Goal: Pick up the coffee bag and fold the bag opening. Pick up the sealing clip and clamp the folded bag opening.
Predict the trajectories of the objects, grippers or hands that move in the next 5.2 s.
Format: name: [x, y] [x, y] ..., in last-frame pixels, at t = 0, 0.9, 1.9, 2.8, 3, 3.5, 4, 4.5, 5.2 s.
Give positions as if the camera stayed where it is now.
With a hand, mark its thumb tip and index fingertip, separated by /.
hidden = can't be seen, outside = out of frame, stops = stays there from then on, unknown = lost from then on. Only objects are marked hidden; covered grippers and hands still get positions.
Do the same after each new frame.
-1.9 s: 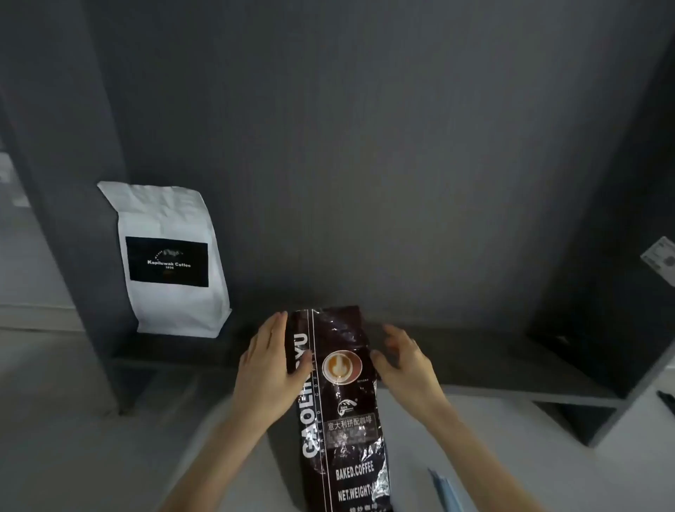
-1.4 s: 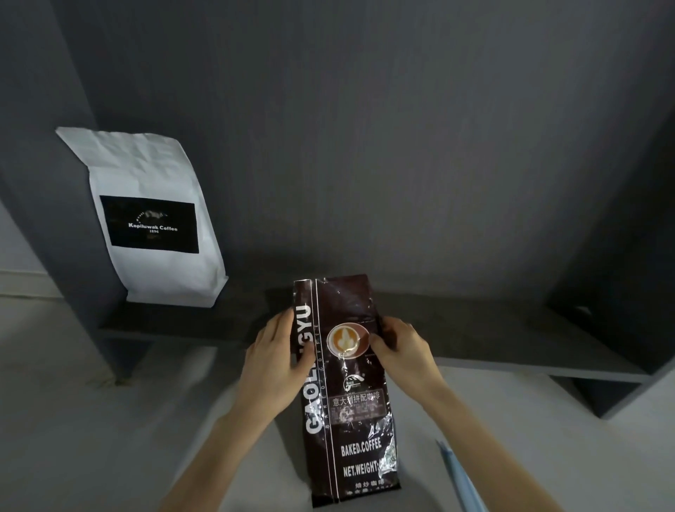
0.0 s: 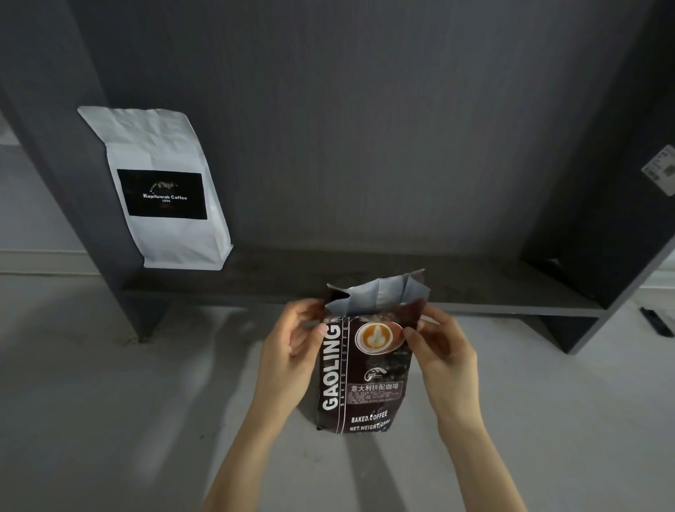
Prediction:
dark brown coffee bag: [366, 357] [356, 375] [360, 377] [357, 375] stops
light blue sealing clip: [438, 387] [438, 387] hidden [453, 422] [451, 417] [446, 386] [425, 322] [375, 361] [385, 362]
left hand: [324, 326]/[330, 313] [322, 337]/[329, 321] [330, 346]/[332, 329] [330, 345]/[334, 325] [329, 345]/[334, 326] [326, 344]/[317, 317] [330, 341]/[342, 337] [320, 320]/[340, 337] [318, 323]/[337, 333]
right hand: [407, 329]/[413, 313] [392, 342]/[393, 326] [397, 344]/[400, 338] [443, 423]/[451, 398] [455, 427]/[453, 405] [452, 403]/[445, 379] [430, 345]/[416, 321] [386, 373]/[371, 337] [393, 378]/[390, 364]

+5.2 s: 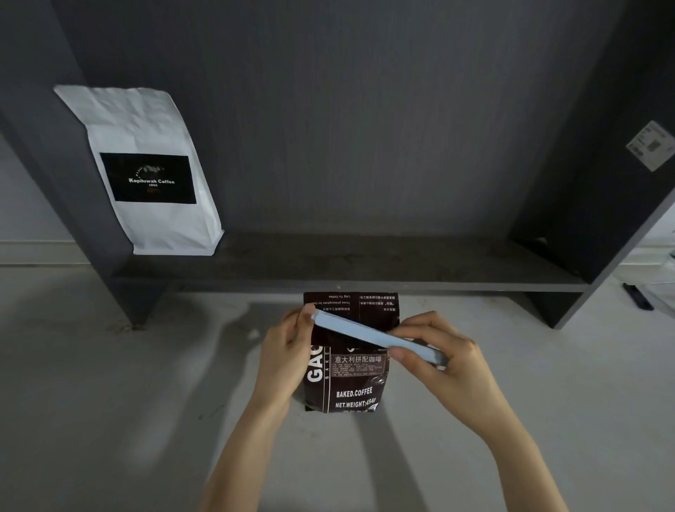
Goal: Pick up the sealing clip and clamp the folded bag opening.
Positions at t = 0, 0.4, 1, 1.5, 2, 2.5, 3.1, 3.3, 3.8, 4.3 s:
light blue sealing clip: [378, 337] [386, 335] [395, 307] [356, 315] [350, 311] [350, 311] [350, 315] stops
left hand: [312, 303]/[330, 312] [317, 304]/[333, 310] [326, 330]/[298, 272] [324, 332]/[281, 281] [316, 318]/[310, 296] [317, 314]/[313, 298] [317, 316]/[314, 300] [317, 317]/[314, 304] [319, 319]/[314, 307] [319, 319]/[312, 310]
right hand: [386, 351]/[383, 338] [439, 349]/[422, 343] [432, 319]/[425, 309] [393, 310]/[388, 296] [392, 309]/[388, 299] [352, 303]/[354, 276] [337, 307]/[340, 293] [339, 307]/[340, 293] [339, 307]/[341, 293] [339, 310]/[338, 299]

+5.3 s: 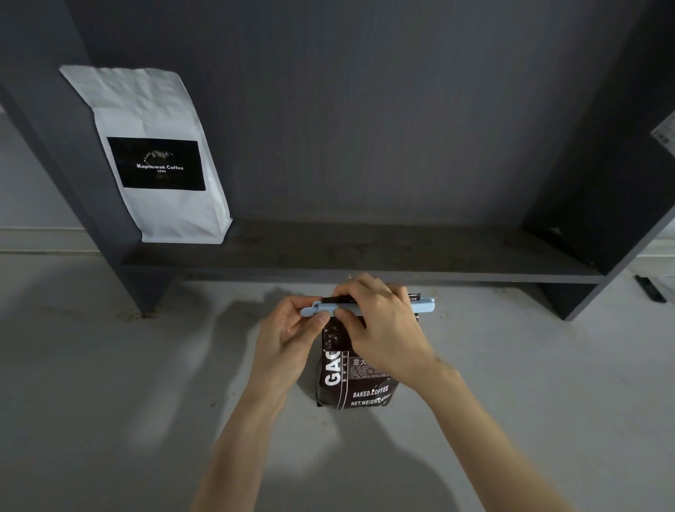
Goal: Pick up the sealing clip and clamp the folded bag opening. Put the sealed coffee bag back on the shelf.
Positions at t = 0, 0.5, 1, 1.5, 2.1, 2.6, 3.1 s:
dark brown coffee bag: [361, 354] [360, 352] [361, 343] [355, 336] [338, 302] [279, 197] [264, 187]
light blue sealing clip: [367, 307] [367, 306] [361, 294] [352, 280] [331, 243] [270, 132] [258, 130]
left hand: [328, 312]/[325, 302] [327, 310]/[326, 300] [329, 331]/[322, 287] [337, 373]/[317, 326] [309, 339]/[299, 296] [251, 234]/[239, 194] [240, 212]/[235, 182]
right hand: [336, 305]/[331, 291] [336, 303]/[333, 289] [393, 305]/[411, 262] [384, 371]/[387, 330] [369, 334]/[366, 295] [312, 231]/[312, 199] [292, 216]/[295, 185]

